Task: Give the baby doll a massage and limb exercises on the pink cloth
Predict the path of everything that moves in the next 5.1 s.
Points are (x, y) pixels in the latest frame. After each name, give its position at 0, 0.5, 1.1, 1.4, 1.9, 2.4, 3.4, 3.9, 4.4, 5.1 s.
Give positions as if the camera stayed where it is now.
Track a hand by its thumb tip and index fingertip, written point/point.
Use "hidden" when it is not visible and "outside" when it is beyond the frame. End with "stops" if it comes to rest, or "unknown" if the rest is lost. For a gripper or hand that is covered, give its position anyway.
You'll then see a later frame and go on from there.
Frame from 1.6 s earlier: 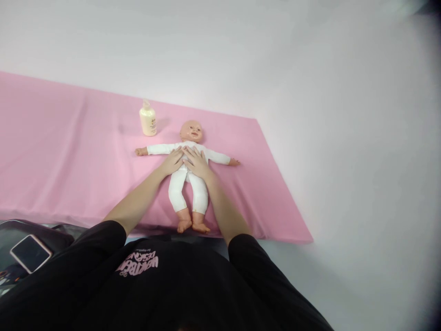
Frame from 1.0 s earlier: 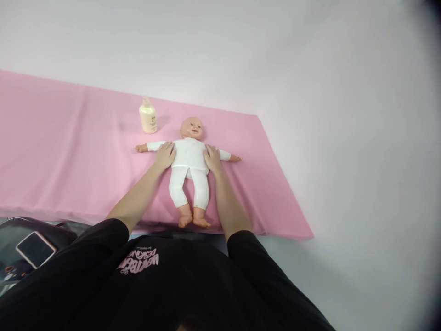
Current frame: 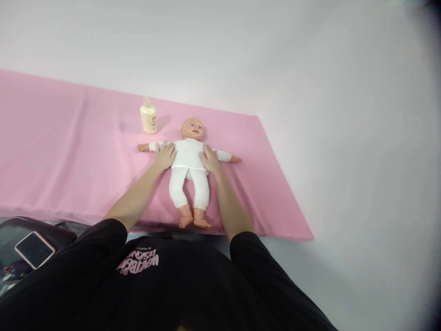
right hand: (200, 153)/(201, 144) (174, 188)/(164, 180) (186, 157)/(182, 149) (201, 151)/(203, 143) (212, 153)/(214, 147) (207, 148)/(205, 146) (186, 166)/(183, 155) (198, 152)/(202, 144) (212, 153)/(214, 148) (215, 154)/(217, 150)

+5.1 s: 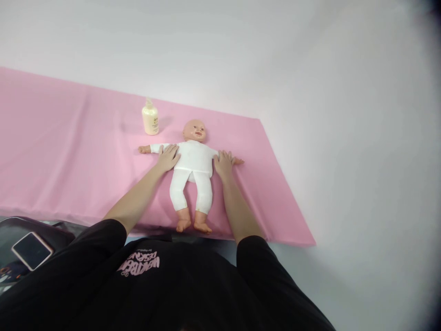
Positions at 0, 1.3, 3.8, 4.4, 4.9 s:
left hand: (178, 154)/(179, 148) (178, 154)/(179, 147) (165, 139)/(154, 129) (174, 152)/(178, 141) (162, 137)/(151, 132)
right hand: (216, 156)/(218, 151) (193, 156)/(193, 146) (222, 150)/(237, 137) (208, 156)/(205, 146) unknown

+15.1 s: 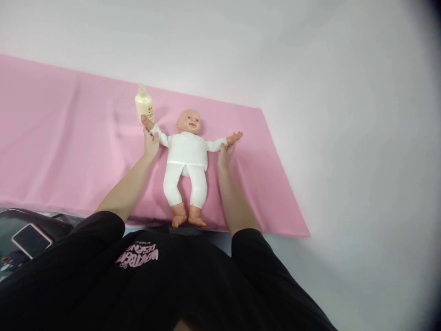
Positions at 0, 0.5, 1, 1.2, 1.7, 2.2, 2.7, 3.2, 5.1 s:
left hand: (160, 127)/(151, 122) (159, 127)/(150, 122) (155, 128)/(151, 123) (156, 128)/(151, 122) (156, 127)/(151, 123) (156, 127)/(152, 122) (156, 127)/(152, 122) (166, 133)/(161, 123) (151, 125)/(151, 126)

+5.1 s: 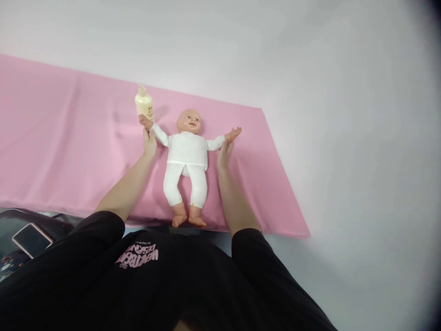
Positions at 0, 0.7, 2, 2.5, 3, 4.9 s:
left hand: (151, 124)/(151, 125) (174, 139)/(173, 131) unknown
right hand: (225, 139)/(233, 126) (205, 143)/(204, 133) unknown

